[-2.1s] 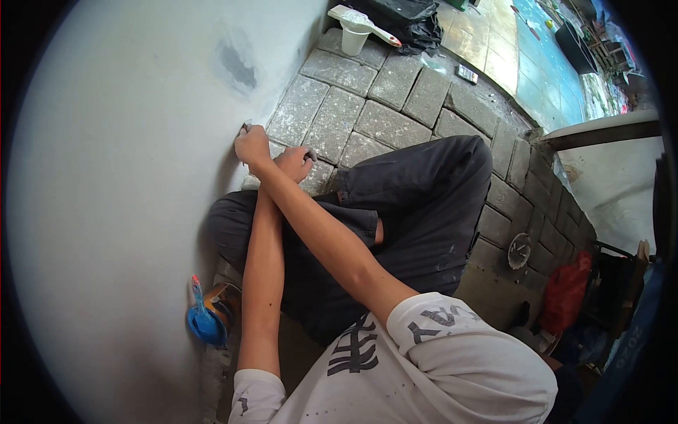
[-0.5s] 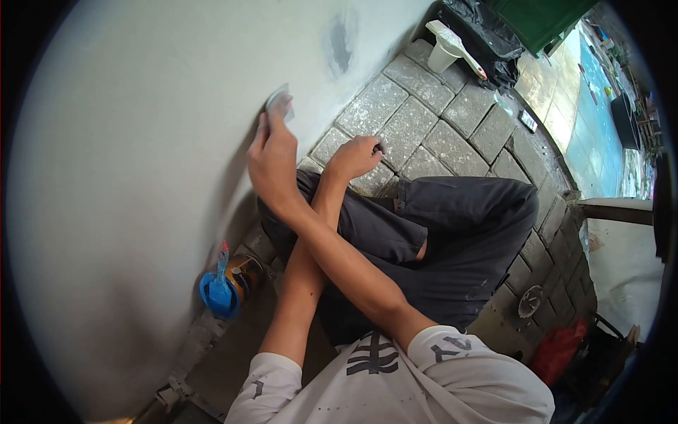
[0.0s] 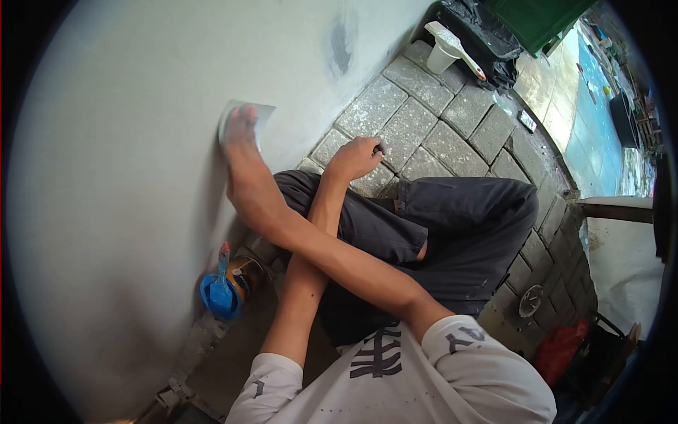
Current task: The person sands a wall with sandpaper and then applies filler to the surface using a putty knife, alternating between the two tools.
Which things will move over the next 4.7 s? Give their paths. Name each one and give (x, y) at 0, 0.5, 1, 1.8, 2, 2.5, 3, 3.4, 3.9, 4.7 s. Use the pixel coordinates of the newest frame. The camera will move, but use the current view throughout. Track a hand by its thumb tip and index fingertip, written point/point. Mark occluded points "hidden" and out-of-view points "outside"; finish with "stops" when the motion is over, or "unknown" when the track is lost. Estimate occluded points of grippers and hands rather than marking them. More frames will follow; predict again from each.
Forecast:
sandpaper sheet, brown with pale grey backing: (244, 121) (225, 126) (225, 115) (246, 84) (211, 109) (214, 107) (206, 116) (221, 121) (208, 131) (264, 54)
right hand: (248, 150)/(254, 100) (235, 166)/(214, 122) (246, 150)/(219, 108) (239, 131)/(214, 94) (235, 145)/(195, 122) (219, 137)/(193, 107) (233, 139)/(199, 111) (236, 149)/(208, 117) (226, 158)/(193, 131) (262, 98)/(253, 46)

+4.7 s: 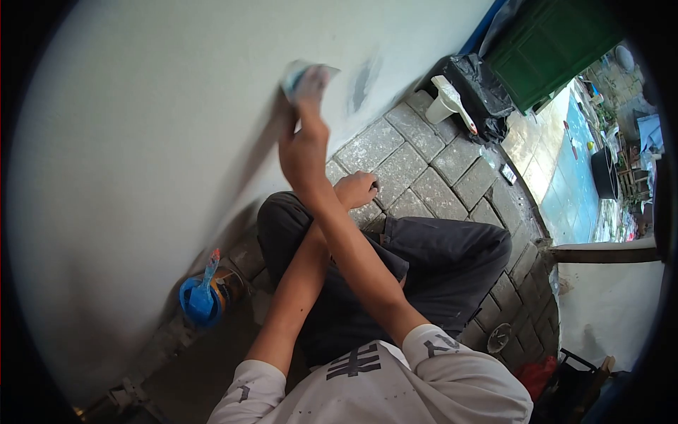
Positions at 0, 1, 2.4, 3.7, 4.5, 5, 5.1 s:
sandpaper sheet, brown with pale grey backing: (307, 79) (422, 11) (399, 56) (394, 53) (387, 49) (386, 53) (391, 55)
right hand: (293, 118)/(302, 70) (412, 16)/(418, 6) (394, 60)/(386, 69) (385, 63)/(384, 63) (380, 63)/(391, 40) (375, 83)/(391, 43) (380, 78)/(397, 45)

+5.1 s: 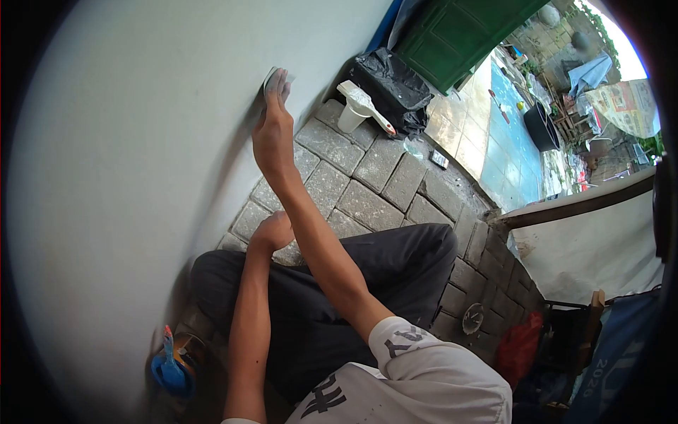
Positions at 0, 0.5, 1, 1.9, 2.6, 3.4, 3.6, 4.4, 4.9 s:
sandpaper sheet, brown with pale grey backing: (278, 83) (279, 81) (281, 87) (320, 110) (287, 67) (248, 81) (267, 62) (266, 16) outside
left hand: (303, 221)/(302, 214) (294, 223)/(293, 218) (294, 223)/(295, 217) (293, 225)/(293, 224) (295, 227)/(294, 226) (295, 227)/(294, 226) (295, 228)/(294, 227) stops
right hand: (270, 112)/(281, 69) (278, 111)/(283, 72) (274, 120)/(281, 74) (343, 113)/(330, 100) (273, 102)/(275, 64) (248, 122)/(218, 98) (257, 106)/(239, 73) (245, 56)/(244, 9) (240, 19)/outside

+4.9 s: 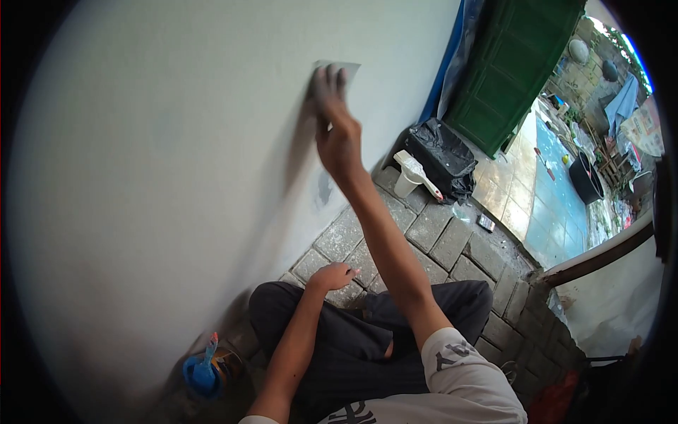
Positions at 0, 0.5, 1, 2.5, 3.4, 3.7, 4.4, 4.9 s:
sandpaper sheet, brown with pale grey backing: (335, 77) (311, 103) (356, 129) (300, 222) (372, 124) (369, 147) (356, 164) (360, 156)
left hand: (359, 273)/(345, 278) (358, 271)/(345, 276) (359, 274)/(347, 278) (351, 280)/(340, 281) (351, 279)/(341, 276) (350, 280)/(341, 280) (351, 293)/(355, 278) (351, 281)/(349, 276)
right hand: (320, 107)/(320, 70) (318, 123)/(305, 89) (353, 135)/(355, 128) (286, 228)/(293, 214) (364, 124)/(365, 111) (359, 151)/(354, 151) (342, 174)/(348, 161) (348, 161)/(353, 151)

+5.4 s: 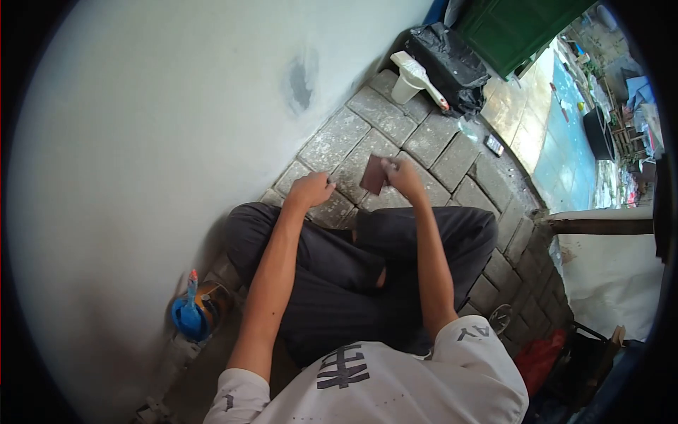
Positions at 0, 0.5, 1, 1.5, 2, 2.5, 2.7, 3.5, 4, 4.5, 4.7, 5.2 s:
sandpaper sheet, brown with pale grey backing: (375, 174) (369, 170) (369, 170) (369, 170) (369, 170) (369, 170) (369, 170) (358, 181) (368, 134) (340, 52) (335, 48) (329, 39)
left hand: (336, 187)/(327, 186) (332, 193)/(326, 191) (334, 192)/(329, 184) (331, 198)/(328, 192) (333, 195)/(325, 190) (334, 195)/(326, 192) (332, 195)/(327, 192) (334, 192)/(331, 189) (334, 192)/(329, 188) (335, 190)/(332, 185) (344, 196)/(345, 188) (335, 190)/(331, 189)
right hand: (382, 161)/(381, 165) (329, 71)/(339, 28) (269, 123)/(270, 70) (282, 160)/(288, 137) (364, 158)/(355, 157) (390, 151)/(379, 156) (381, 151)/(381, 157) (365, 181)/(372, 162) (375, 131)/(380, 129) (326, 54)/(328, 48) (320, 56)/(323, 51) (320, 56)/(330, 34)

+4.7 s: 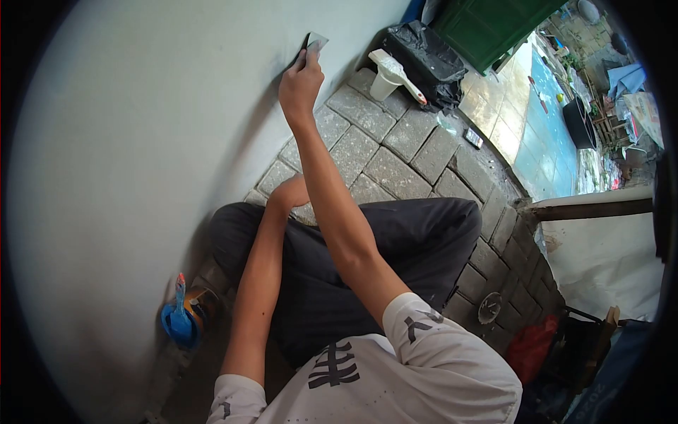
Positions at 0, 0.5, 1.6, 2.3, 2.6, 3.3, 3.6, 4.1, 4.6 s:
sandpaper sheet, brown with pale grey backing: (315, 46) (310, 36) (324, 29) (300, 35) (310, 34) (308, 30) (300, 34) (309, 45) (302, 42)
left hand: (326, 192)/(327, 184) (317, 187)/(313, 187) (320, 182)/(316, 183) stops
right hand: (301, 54)/(303, 49) (301, 54)/(310, 33) (318, 33)/(322, 23) (296, 43)/(300, 31) (305, 47)/(311, 27) (305, 42)/(312, 24) (297, 52)/(300, 35) (302, 55)/(309, 34) (301, 60)/(308, 38)

